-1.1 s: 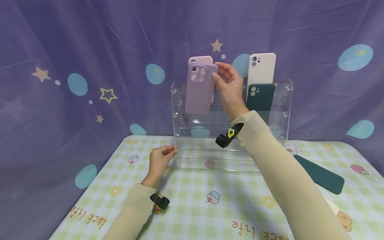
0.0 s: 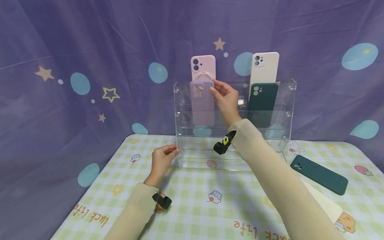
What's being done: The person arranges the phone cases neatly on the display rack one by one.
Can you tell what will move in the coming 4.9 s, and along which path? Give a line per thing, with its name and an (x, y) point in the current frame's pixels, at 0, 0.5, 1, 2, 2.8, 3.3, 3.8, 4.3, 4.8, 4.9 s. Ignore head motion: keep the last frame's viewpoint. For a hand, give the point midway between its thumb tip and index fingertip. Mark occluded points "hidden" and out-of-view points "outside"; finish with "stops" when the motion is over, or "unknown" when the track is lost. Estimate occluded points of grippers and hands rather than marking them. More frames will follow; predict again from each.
cream phone case: (319, 200) (319, 200) (319, 200) (319, 200) (319, 200) (319, 200) (311, 199) stops
right hand: (206, 84) (205, 87) (206, 91) (211, 96) (252, 143) (281, 171) (283, 175) (283, 176) (284, 173) (286, 170)

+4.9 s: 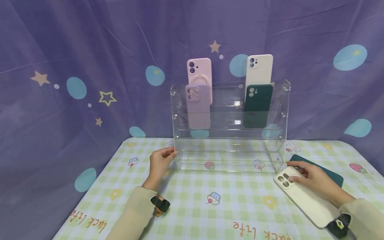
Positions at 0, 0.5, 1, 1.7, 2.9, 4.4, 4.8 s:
cream phone case: (307, 196) (307, 196) (294, 187) (242, 149) (199, 113) (197, 128) (196, 130)
right hand: (283, 170) (287, 164) (277, 154) (238, 123) (204, 93) (200, 110) (199, 112)

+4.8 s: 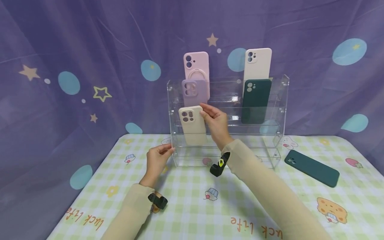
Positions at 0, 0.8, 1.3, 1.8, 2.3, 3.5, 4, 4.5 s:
dark green phone case: (312, 168) (312, 168) (312, 168) (312, 168) (312, 168) (312, 170) (312, 171) (320, 171)
right hand: (196, 108) (196, 108) (197, 107) (214, 127) (274, 165) (288, 158) (288, 157) (300, 148)

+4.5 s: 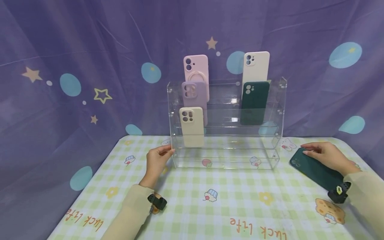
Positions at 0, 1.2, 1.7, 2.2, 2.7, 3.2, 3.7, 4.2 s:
dark green phone case: (317, 171) (301, 118) (274, 109) (259, 111) (257, 119) (253, 125) stops
right hand: (298, 149) (310, 93) (284, 87) (267, 93) (263, 102) (258, 110) (259, 112) (261, 111)

